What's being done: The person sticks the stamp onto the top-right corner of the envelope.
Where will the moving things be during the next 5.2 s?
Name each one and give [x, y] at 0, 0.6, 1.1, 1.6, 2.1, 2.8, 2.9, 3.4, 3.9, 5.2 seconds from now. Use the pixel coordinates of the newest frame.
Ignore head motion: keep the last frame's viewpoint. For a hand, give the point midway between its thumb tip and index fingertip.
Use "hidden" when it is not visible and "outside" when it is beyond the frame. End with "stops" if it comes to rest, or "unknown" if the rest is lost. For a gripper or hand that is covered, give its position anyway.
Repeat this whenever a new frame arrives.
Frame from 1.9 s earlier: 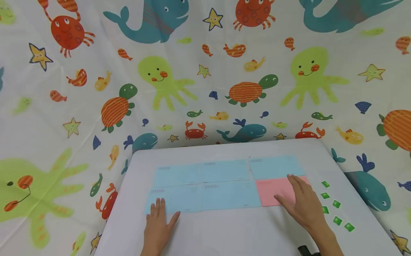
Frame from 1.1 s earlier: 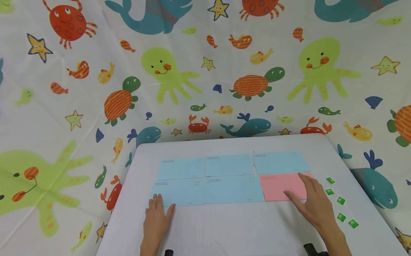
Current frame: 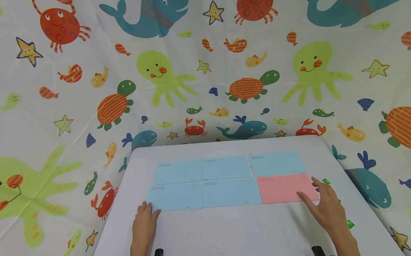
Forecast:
right hand: [303, 187] [316, 186] [327, 189] [336, 193] [338, 199] [330, 204] [328, 205] [324, 208] [323, 207] [330, 205]

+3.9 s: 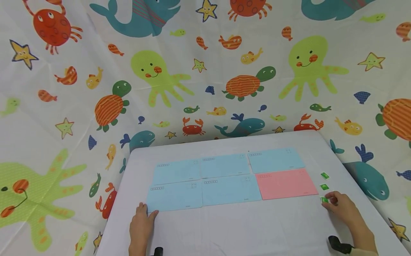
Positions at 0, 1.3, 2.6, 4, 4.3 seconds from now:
green postage stamp: [324, 200] [327, 201] [325, 188] [310, 176] [299, 173]
right hand: [323, 203] [330, 200] [327, 187] [311, 176] [301, 173]

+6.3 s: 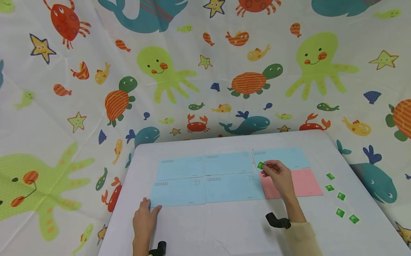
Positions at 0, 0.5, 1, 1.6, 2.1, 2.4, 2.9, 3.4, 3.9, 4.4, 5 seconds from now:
green postage stamp: [261, 166] [253, 165] [244, 165] [235, 165] [224, 166] [218, 167] [212, 169] [204, 172] [198, 176] [195, 179] [192, 181]
right hand: [261, 165] [252, 165] [244, 164] [235, 164] [223, 165] [216, 166] [209, 169] [203, 172] [196, 176] [193, 178] [190, 179]

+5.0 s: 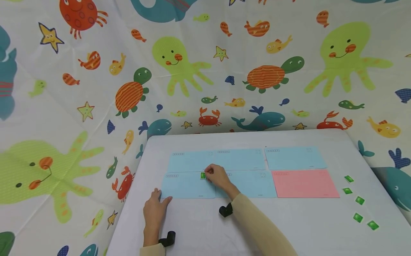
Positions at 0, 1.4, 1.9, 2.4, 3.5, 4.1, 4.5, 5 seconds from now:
right hand: [201, 174] [199, 175] [199, 174] [199, 174] [213, 165] [222, 163] [229, 162] [241, 161]

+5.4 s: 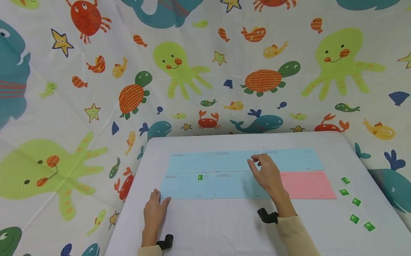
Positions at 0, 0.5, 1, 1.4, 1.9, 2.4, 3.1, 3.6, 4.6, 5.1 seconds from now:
left hand: [158, 197] [159, 196] [158, 197] [158, 198] [160, 197] [172, 195] [195, 191] [205, 192] [214, 194] [214, 194]
right hand: [247, 161] [258, 161] [271, 166] [282, 170] [301, 175] [319, 180] [329, 184] [337, 187] [353, 187] [361, 185]

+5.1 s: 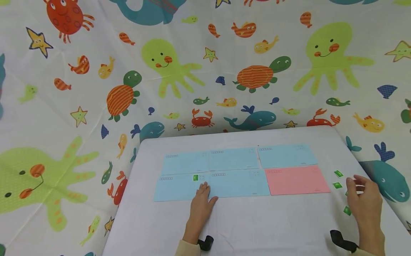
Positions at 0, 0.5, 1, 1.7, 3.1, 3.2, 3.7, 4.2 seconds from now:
right hand: [353, 179] [353, 177] [350, 174] [347, 177] [343, 178] stops

